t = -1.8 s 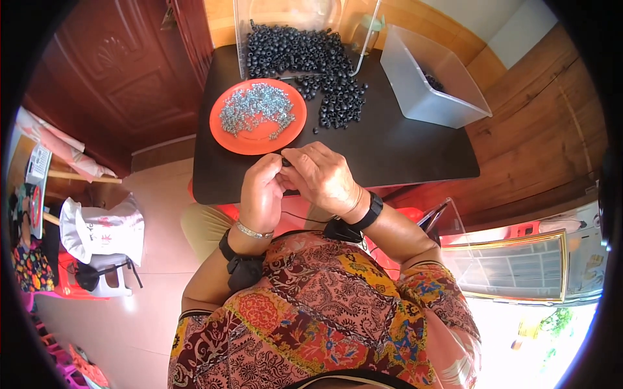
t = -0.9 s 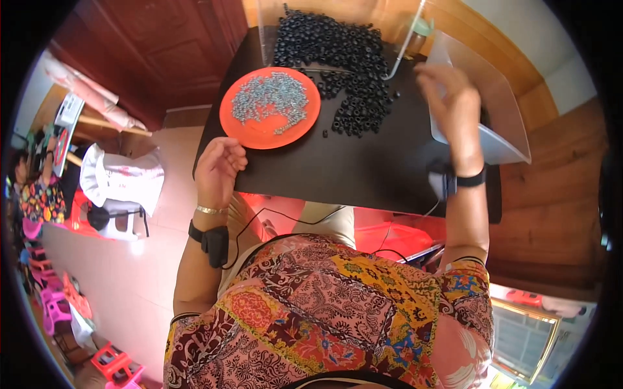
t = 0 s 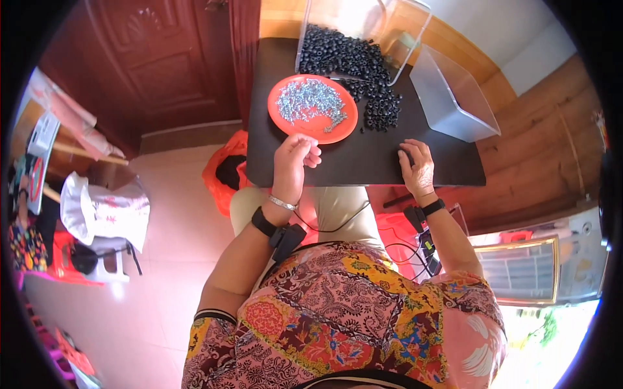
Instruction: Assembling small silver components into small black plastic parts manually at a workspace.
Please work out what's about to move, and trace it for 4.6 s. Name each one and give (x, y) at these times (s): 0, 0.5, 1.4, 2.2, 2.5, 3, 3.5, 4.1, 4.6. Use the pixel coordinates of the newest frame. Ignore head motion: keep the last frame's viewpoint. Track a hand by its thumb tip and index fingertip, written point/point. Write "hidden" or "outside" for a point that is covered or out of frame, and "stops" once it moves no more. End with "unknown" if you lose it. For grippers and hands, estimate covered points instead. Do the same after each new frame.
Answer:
small black plastic housing: hidden hidden (327, 121) (306, 139) (306, 139) (307, 141) (299, 139) (301, 138) (304, 136)
left hand: (304, 142)/(314, 145) (292, 146)/(303, 147) (306, 142)/(318, 144) (296, 140)/(306, 138) (295, 139)/(311, 133) (295, 141)/(309, 141) stops
right hand: (401, 154)/(404, 146) (398, 155)/(399, 147) (330, 119)/(322, 111) (311, 147)/(307, 132) (313, 145)/(304, 135) (313, 148)/(311, 135) (330, 121)/(326, 116) (327, 109)/(327, 106) (321, 125)/(319, 123)

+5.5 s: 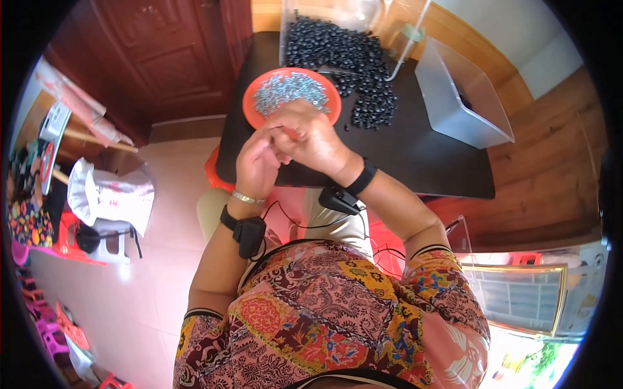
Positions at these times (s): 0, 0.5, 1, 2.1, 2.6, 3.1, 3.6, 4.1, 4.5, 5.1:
small black plastic housing: (277, 133) (275, 134) (276, 134) (286, 136) (283, 135) (284, 137) (286, 140) (287, 142) hidden hidden
small black plastic insert: (347, 127) hidden hidden (285, 132) (281, 131) (284, 136) (288, 140) (289, 142) hidden hidden
left hand: (263, 136)/(281, 125) (262, 134)/(278, 138) (266, 134)/(280, 138) (275, 133)/(288, 140) (271, 133)/(286, 135) (275, 135)/(292, 139) (275, 137)/(293, 139) (277, 137)/(295, 138) (267, 132)/(285, 134) (280, 134)/(298, 139)
right hand: (278, 132)/(272, 128) (332, 115)/(329, 107) (350, 125)/(350, 118) (289, 130)/(288, 131) (289, 143)/(287, 126) (289, 140)/(290, 132) (287, 151)/(289, 131) (289, 150)/(290, 138) (279, 153)/(287, 144) (478, 55)/(484, 50)

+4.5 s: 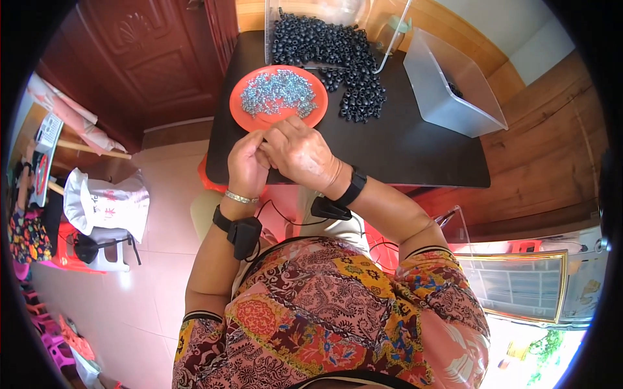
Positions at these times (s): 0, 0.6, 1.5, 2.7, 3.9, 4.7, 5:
small black plastic housing: hidden hidden (326, 109) (273, 135) (262, 129) hidden hidden
left hand: (254, 131)/(272, 132) (267, 133)/(286, 137) (268, 134)/(286, 139) (261, 132)/(279, 134) (251, 131)/(268, 134) (248, 136)/(269, 130) (249, 135)/(271, 129)
right hand: (266, 152)/(274, 142) (465, 43)/(470, 37) (333, 115)/(331, 106) (278, 142)/(275, 130) (272, 112)/(269, 109) (260, 138)/(255, 130) (261, 140)/(259, 135)

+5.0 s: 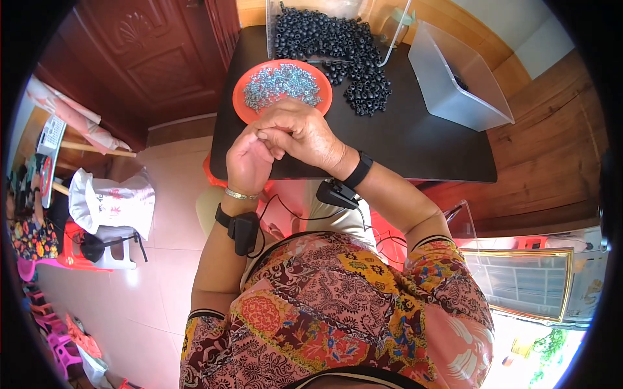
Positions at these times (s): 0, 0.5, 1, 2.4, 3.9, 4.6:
small black plastic housing: hidden (264, 130) (263, 130) (293, 152) (284, 165) (450, 41)
small silver spring: hidden (264, 129) (263, 129) (293, 152) hidden hidden
small black plastic insert: hidden hidden (368, 103) (299, 139) hidden hidden
left hand: (252, 130)/(274, 123) (253, 128)/(268, 136) (251, 129)/(267, 135) (279, 149)/(297, 159) (271, 164)/(282, 173) (272, 156)/(292, 160)
right hand: (264, 135)/(262, 129) (374, 104)/(372, 98) (373, 107)/(368, 100) (306, 138)/(296, 134) (288, 171)/(289, 155) (444, 44)/(449, 37)

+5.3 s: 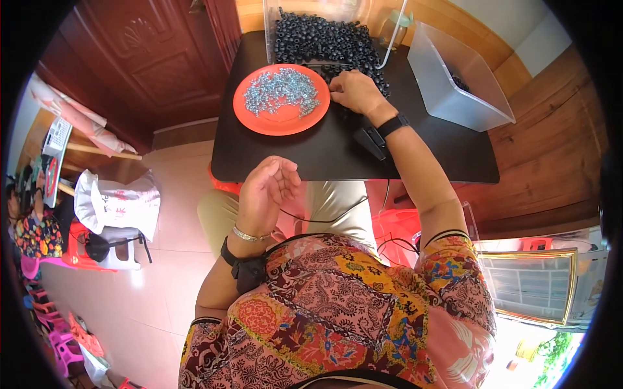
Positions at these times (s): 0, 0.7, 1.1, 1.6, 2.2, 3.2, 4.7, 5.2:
small black plastic housing: hidden (300, 164) (295, 164) (287, 161) (288, 163) (294, 163) (278, 161) (284, 165)
left hand: (274, 163)/(291, 168) (291, 158)/(304, 161) (289, 162)/(297, 168) (276, 159)/(294, 166) (274, 161)/(295, 161) (283, 161)/(299, 163) (267, 160)/(284, 167) (272, 164)/(289, 169)
right hand: (333, 96)/(333, 90) (306, 171)/(300, 151) (300, 171)/(294, 153) (288, 171)/(293, 155) (291, 173)/(293, 156) (294, 174)/(293, 152) (291, 176)/(289, 156) (289, 174)/(286, 159)

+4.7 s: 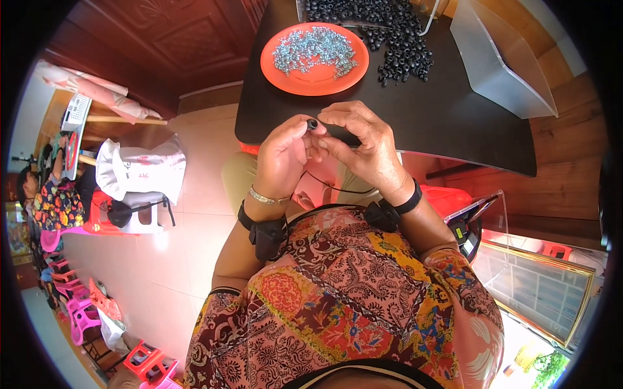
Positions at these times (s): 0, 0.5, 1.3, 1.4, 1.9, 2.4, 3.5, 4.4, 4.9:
small black plastic housing: (311, 124) (318, 128) (319, 134) (312, 130) (291, 124) (294, 124) (324, 67) (318, 64) (317, 60)
left hand: (299, 122)/(319, 131) (305, 127)/(324, 133) (310, 131)/(323, 137) (304, 128)/(317, 133) (280, 124)/(296, 129) (283, 122)/(298, 129) (324, 72)/(320, 66) (319, 71)/(317, 65) (318, 64)/(314, 61)
right hand: (325, 141)/(325, 119) (324, 139)/(322, 122) (329, 138)/(322, 126) (334, 127)/(327, 115) (342, 72)/(338, 72) (332, 60)/(329, 59) (318, 50)/(317, 57) (317, 46)/(318, 65) (317, 53)/(316, 63)

